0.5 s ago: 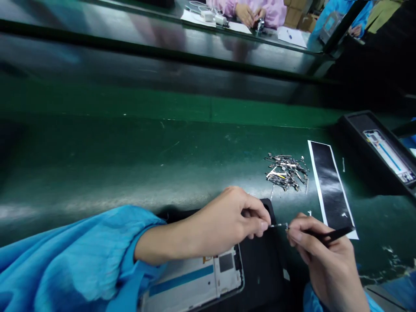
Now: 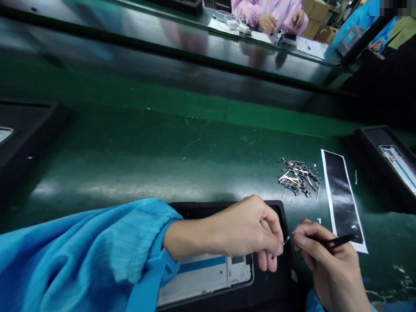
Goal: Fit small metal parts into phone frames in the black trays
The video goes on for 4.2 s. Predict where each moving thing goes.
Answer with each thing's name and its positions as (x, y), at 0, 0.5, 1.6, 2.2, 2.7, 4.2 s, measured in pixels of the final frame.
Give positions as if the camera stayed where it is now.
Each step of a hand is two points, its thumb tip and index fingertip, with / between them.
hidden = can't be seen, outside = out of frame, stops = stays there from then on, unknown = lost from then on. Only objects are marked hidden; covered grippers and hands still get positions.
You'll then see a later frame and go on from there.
black tweezers: (333, 243) (397, 310) (407, 281) (397, 268) (401, 268) (393, 270)
small thin metal strip part: (287, 238) (345, 239) hidden hidden hidden (333, 243)
left hand: (283, 255)/(284, 256) (338, 251)/(336, 259) (333, 259)/(339, 253) (338, 258)/(338, 252) (333, 257)/(338, 255) (325, 243)/(338, 253)
right hand: (295, 234)/(292, 237) (335, 266)/(329, 262) (375, 261)/(373, 258) (370, 249)/(368, 251) (381, 253)/(378, 253) (365, 253)/(365, 254)

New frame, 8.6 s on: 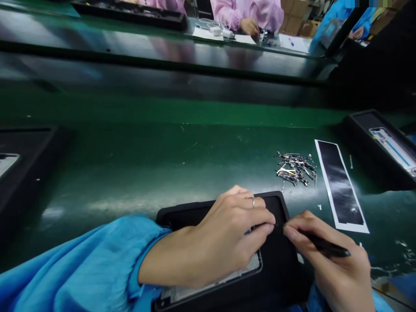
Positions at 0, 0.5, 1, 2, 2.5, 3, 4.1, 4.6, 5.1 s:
black tweezers: (322, 244) hidden hidden (241, 303) stops
left hand: (272, 223)/(277, 235) (241, 218)/(244, 229) (226, 226)/(226, 240) (223, 229)/(223, 244) (221, 231)/(224, 241) (220, 233)/(226, 239) unknown
right hand: (289, 232)/(291, 246) (286, 231)/(280, 226) unknown

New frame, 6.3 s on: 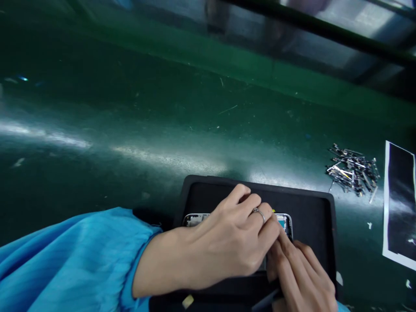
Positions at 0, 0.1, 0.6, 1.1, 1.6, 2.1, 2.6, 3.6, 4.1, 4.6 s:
left hand: (268, 228)/(270, 222) (266, 231)/(267, 227) (250, 213)/(251, 227) (250, 217)/(250, 229) (249, 223)/(254, 223) (250, 223)/(252, 229) (245, 222)/(250, 232) (241, 207)/(234, 226) (235, 206)/(233, 228) (239, 210)/(233, 228)
right hand: (283, 269)/(267, 242) (280, 264)/(269, 240) (278, 264)/(266, 240) (283, 262)/(264, 239) (271, 261)/(259, 244) (269, 260)/(261, 243) (265, 253)/(259, 241) (272, 263)/(259, 235) (266, 256)/(253, 235) (264, 268)/(252, 239)

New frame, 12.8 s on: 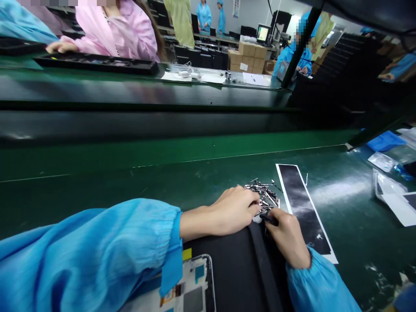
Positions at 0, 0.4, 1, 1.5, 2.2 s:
black tweezers: (270, 220) (275, 240) (311, 230) (312, 224) (289, 219)
small thin metal strip part: hidden hidden (278, 224) (275, 212) (273, 208)
left hand: (259, 205)/(259, 213) (259, 205)/(259, 213) (275, 222)/(276, 223) (271, 211)/(273, 218) (268, 206)/(271, 213)
right hand: (270, 220)/(270, 225) (278, 241)/(274, 243) (284, 219)/(284, 232) (279, 214)/(276, 212) (277, 209)/(272, 209)

